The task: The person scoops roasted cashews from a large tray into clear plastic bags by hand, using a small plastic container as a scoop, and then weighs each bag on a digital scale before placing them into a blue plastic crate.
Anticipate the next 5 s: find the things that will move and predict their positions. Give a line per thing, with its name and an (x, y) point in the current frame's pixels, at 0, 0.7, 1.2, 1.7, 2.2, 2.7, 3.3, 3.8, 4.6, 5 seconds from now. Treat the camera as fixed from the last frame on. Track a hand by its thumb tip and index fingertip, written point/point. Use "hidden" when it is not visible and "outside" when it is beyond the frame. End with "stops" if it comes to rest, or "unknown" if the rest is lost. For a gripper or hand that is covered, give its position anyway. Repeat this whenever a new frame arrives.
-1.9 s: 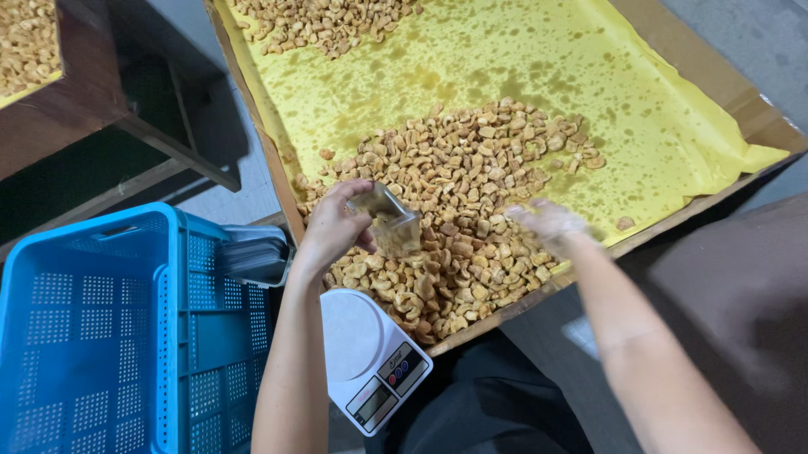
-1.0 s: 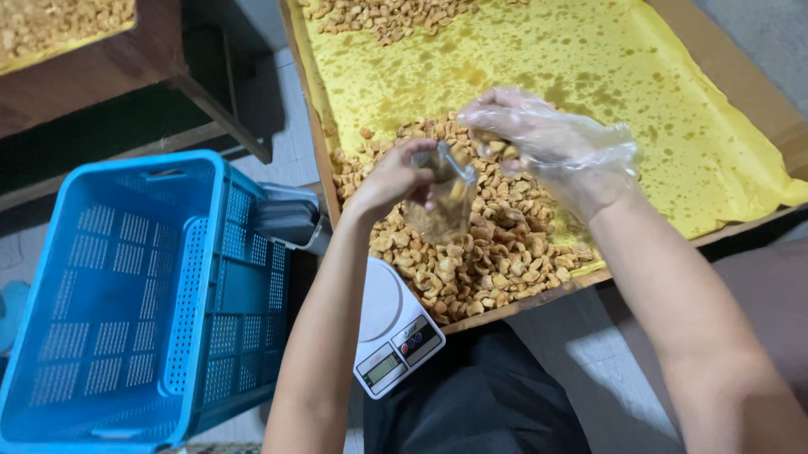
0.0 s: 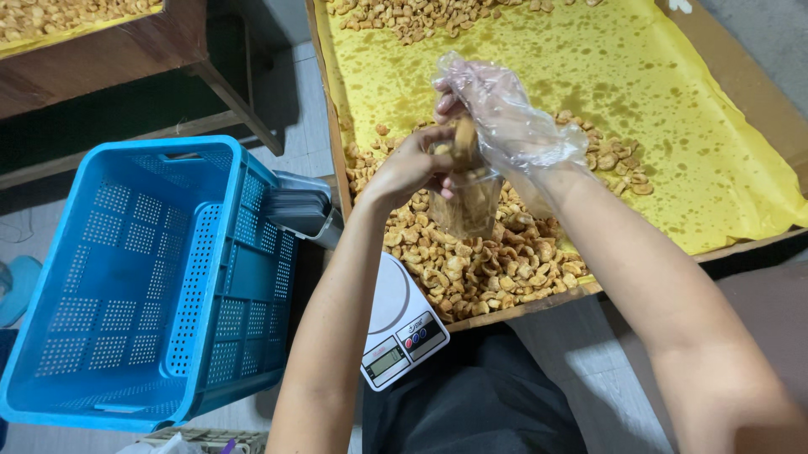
clear plastic pouch with silver back: (467, 189) (434, 195) (435, 192) (469, 191) (448, 187) (429, 203) (437, 203) (411, 243) (329, 295) (323, 291)
left hand: (453, 164)/(460, 134) (414, 183)/(425, 150) (417, 187)/(427, 146) (446, 167)/(454, 139) (423, 182)/(441, 146) (409, 192)/(423, 161) (413, 195)/(431, 160) (378, 235)/(401, 196) (302, 303)/(300, 273) (280, 306)/(243, 261)
right hand: (445, 62)/(435, 88) (470, 269)/(480, 228) (497, 166)/(501, 174) (441, 130)/(440, 124) (482, 125)/(475, 102) (469, 280)/(466, 254) (475, 180)/(485, 138) (485, 183)/(484, 171) (450, 250)/(448, 238) (443, 256)/(444, 245)

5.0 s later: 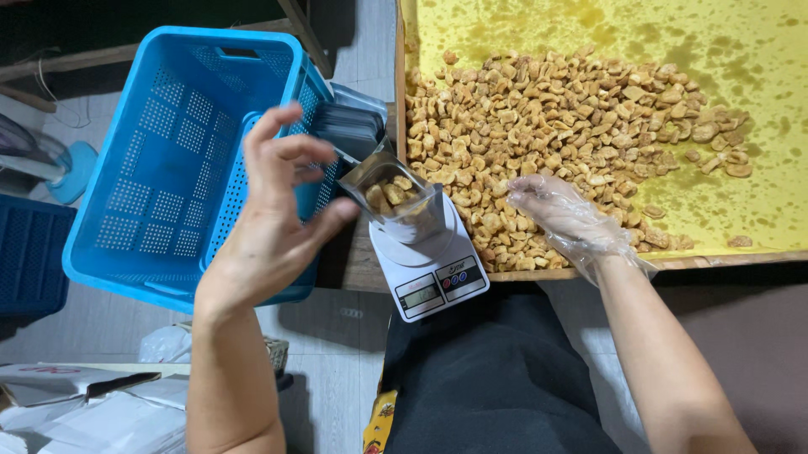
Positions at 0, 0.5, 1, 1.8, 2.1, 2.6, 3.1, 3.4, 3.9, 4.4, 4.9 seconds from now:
clear plastic pouch with silver back: (399, 199) (416, 194) (479, 262) (471, 315) (471, 318) (453, 311) (298, 205) (169, 142) (277, 206) (277, 234) (251, 266)
left hand: (354, 207)/(323, 152) (397, 169)/(390, 168) (474, 182)/(456, 180) (477, 229)/(481, 219) (458, 243)/(461, 243) (417, 238)/(418, 212) (270, 172)/(296, 156) (139, 141)/(149, 106) (286, 204)/(276, 181) (291, 195)/(270, 177) (360, 154)/(368, 164)
right hand: (509, 197)/(508, 189) (495, 212)/(491, 202) (522, 164)/(500, 149) (489, 232)/(490, 241) (493, 238)/(483, 239) (465, 240)/(454, 235) (310, 137)/(294, 129) (176, 111)/(140, 102) (254, 165)/(246, 162) (263, 116)/(255, 114) (448, 129)/(443, 125)

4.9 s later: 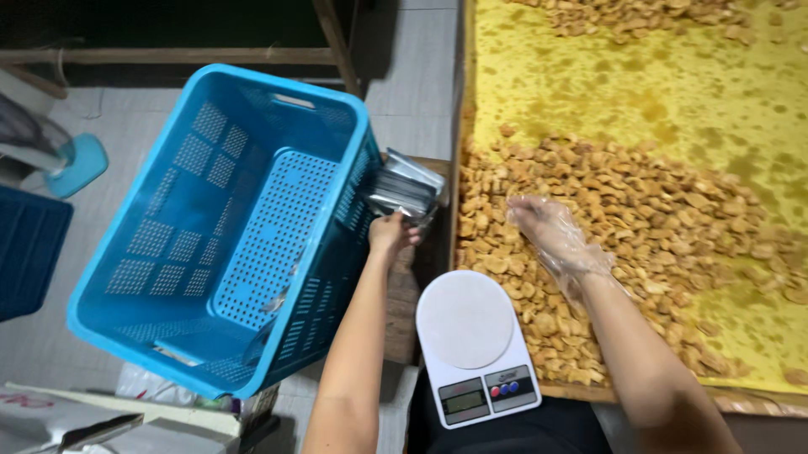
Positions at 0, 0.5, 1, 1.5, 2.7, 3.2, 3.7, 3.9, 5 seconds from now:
clear plastic pouch with silver back: (401, 206) (408, 213) (566, 247) (604, 242) (647, 253) (610, 263) (596, 259) (619, 258) (554, 206)
left hand: (403, 210)/(408, 220) (402, 218)/(407, 227) (592, 288)/(583, 284) (591, 289)/(599, 280) (585, 287)/(571, 230) (519, 221)/(517, 214) (517, 216)/(512, 221) (518, 218)/(519, 218) (525, 213)/(552, 178)
right hand: (515, 216)/(508, 208) (591, 252)/(582, 242) (602, 277)/(587, 282) (610, 284)/(600, 285) (640, 273)/(661, 240) (740, 303)/(711, 275) (706, 301)/(683, 279) (741, 294)/(719, 280) (585, 289)/(581, 231)

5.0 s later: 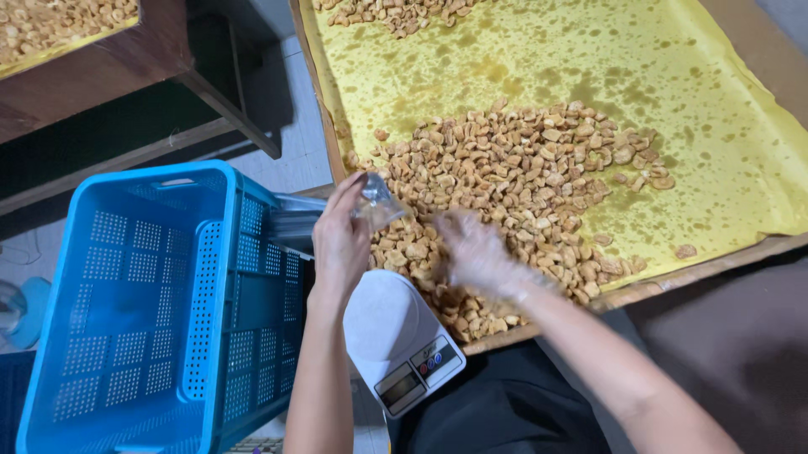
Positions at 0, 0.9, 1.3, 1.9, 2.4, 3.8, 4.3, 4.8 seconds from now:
clear plastic pouch with silver back: (376, 204) (386, 213) (446, 223) (472, 217) (473, 214) (464, 180) (484, 197) (485, 194)
handful of roasted cashews: hidden (444, 250) (489, 186) (489, 148) (465, 194) hidden hidden hidden
left hand: (354, 220)/(363, 182) (363, 229)/(371, 188) (439, 230)/(437, 188) (470, 211)/(449, 181) (461, 222)/(453, 179) (442, 198)/(453, 152) (474, 187)/(466, 149) (473, 178)/(473, 140)
right hand: (452, 262)/(435, 212) (456, 272)/(431, 252) (491, 164)/(489, 166) (458, 139)/(473, 113) (462, 145)/(460, 135) (514, 187)/(517, 179) (503, 91)/(494, 92) (473, 93)/(465, 85)

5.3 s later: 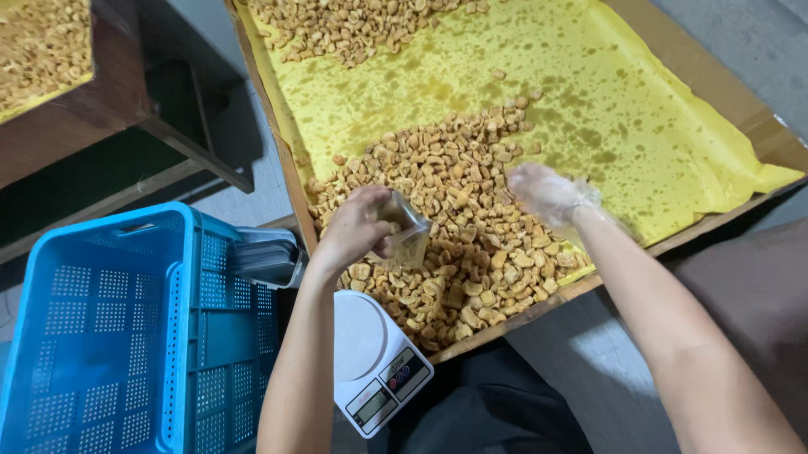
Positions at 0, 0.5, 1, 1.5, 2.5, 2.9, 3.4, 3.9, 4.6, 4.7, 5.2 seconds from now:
clear plastic pouch with silver back: (401, 231) (397, 238) (419, 224) (430, 218) (403, 248) (401, 232) (417, 224) (420, 225) (415, 232) (420, 234) (323, 312)
left hand: (391, 226)/(394, 197) (373, 237)/(381, 206) (404, 222)/(407, 184) (415, 205)/(417, 168) (386, 240)/(397, 208) (375, 225)/(380, 189) (388, 218)/(397, 179) (397, 216)/(407, 176) (397, 230)/(406, 196) (385, 228)/(402, 197) (289, 319)/(298, 270)
right hand: (499, 183)/(498, 170) (467, 254)/(462, 228) (444, 170)/(442, 173) (392, 108)/(385, 93) (463, 250)/(466, 230) (483, 254)/(482, 241) (394, 184)/(390, 163) (362, 178)/(373, 160) (394, 118)/(397, 132) (402, 117)/(403, 131) (477, 189)/(475, 178)

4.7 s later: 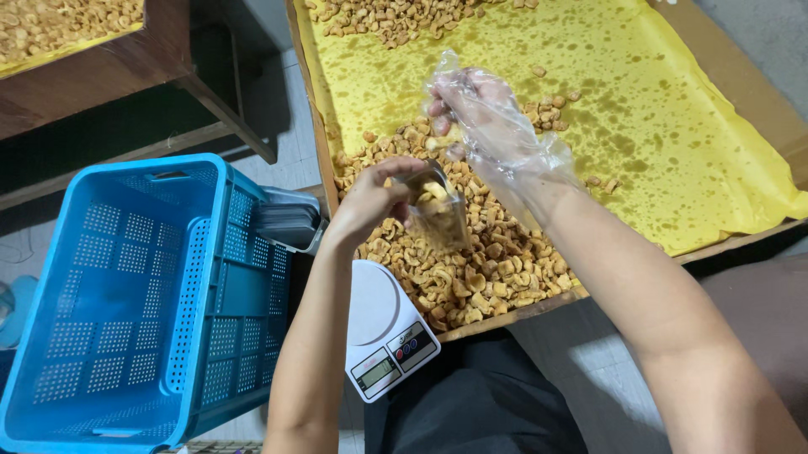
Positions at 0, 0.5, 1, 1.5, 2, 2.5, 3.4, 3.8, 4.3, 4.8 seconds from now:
clear plastic pouch with silver back: (438, 207) (340, 266) (307, 299) (274, 329) (274, 329) (274, 329) (331, 221) (360, 197) (350, 201) (347, 213)
few roasted cashews: hidden (486, 187) (456, 214) (446, 190) (344, 234) hidden hidden hidden hidden hidden
left hand: (405, 199)/(424, 170) (307, 270)/(319, 226) (282, 292)/(281, 257) (249, 342)/(245, 296) (224, 328)/(215, 288) (217, 331)/(207, 285) (281, 193)/(264, 202) (301, 162)/(287, 162) (273, 151)/(305, 153) (280, 171)/(285, 174)
right hand: (435, 82)/(434, 98) (499, 171)/(497, 161) (460, 198)/(455, 190) (461, 181)/(446, 174) (359, 242)/(354, 222) (270, 274)/(246, 248) (397, 262)/(393, 273) (429, 235)/(412, 228) (423, 239)/(411, 230) (416, 243)/(400, 232)

